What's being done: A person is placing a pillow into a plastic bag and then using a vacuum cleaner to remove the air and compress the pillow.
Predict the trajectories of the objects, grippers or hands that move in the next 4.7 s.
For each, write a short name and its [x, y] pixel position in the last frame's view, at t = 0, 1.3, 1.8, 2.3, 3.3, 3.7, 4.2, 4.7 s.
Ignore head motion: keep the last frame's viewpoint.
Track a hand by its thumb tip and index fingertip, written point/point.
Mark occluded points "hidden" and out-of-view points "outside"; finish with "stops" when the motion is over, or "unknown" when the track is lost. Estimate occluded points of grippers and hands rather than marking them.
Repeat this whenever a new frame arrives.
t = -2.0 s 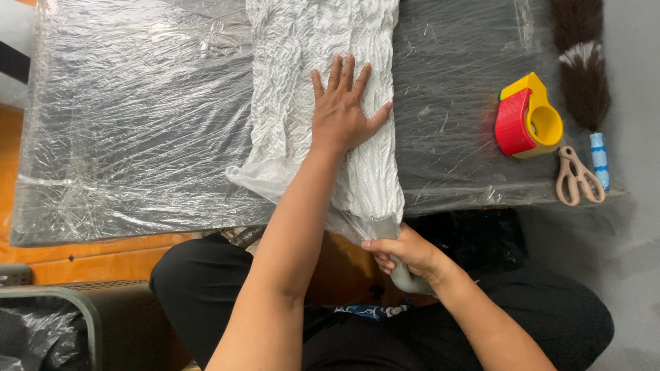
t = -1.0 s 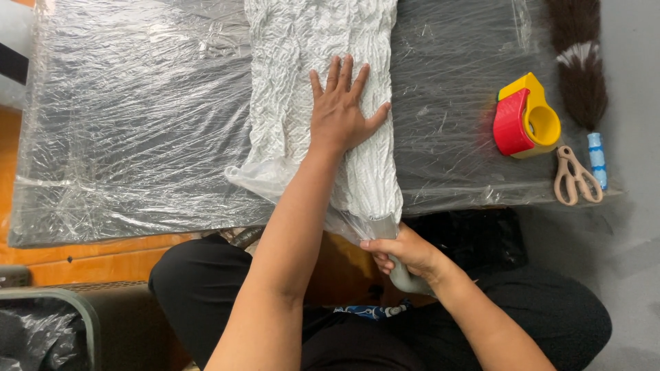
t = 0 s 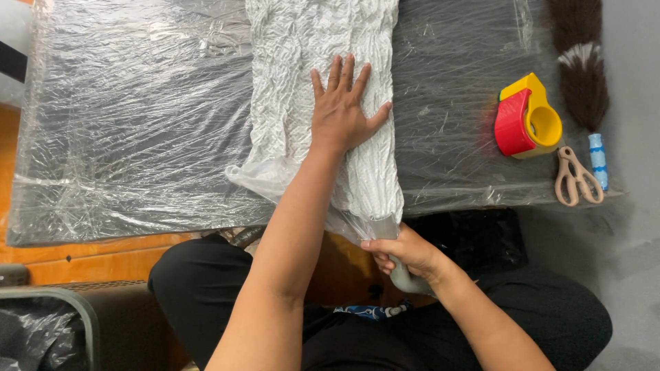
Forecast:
white pillow in clear plastic bag: [323, 74] [323, 73] [325, 72] [322, 88] [315, 110] [313, 105] [311, 111] [310, 110]
left hand: [388, 105]/[365, 64] [388, 104]/[365, 63] [390, 103]/[366, 62] [382, 100]/[360, 64] [405, 274]/[396, 261] [403, 280]/[401, 272] [409, 287]/[400, 275] [414, 303]/[402, 284]
right hand: [367, 248]/[371, 246] [367, 247]/[370, 246] [369, 247]/[375, 247] [365, 245]/[380, 250] [359, 244]/[376, 252] [355, 247]/[372, 251] [355, 241]/[370, 248] [362, 228]/[375, 233]

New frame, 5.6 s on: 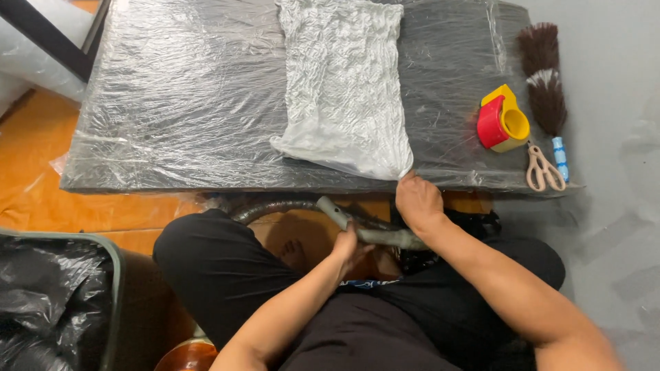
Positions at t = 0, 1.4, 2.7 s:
white pillow in clear plastic bag: [343, 80] [344, 82] [327, 115]
gray vacuum hose with nozzle: [361, 232] [387, 207] [377, 174]
left hand: [351, 216]/[349, 230] [383, 204]/[384, 206] outside

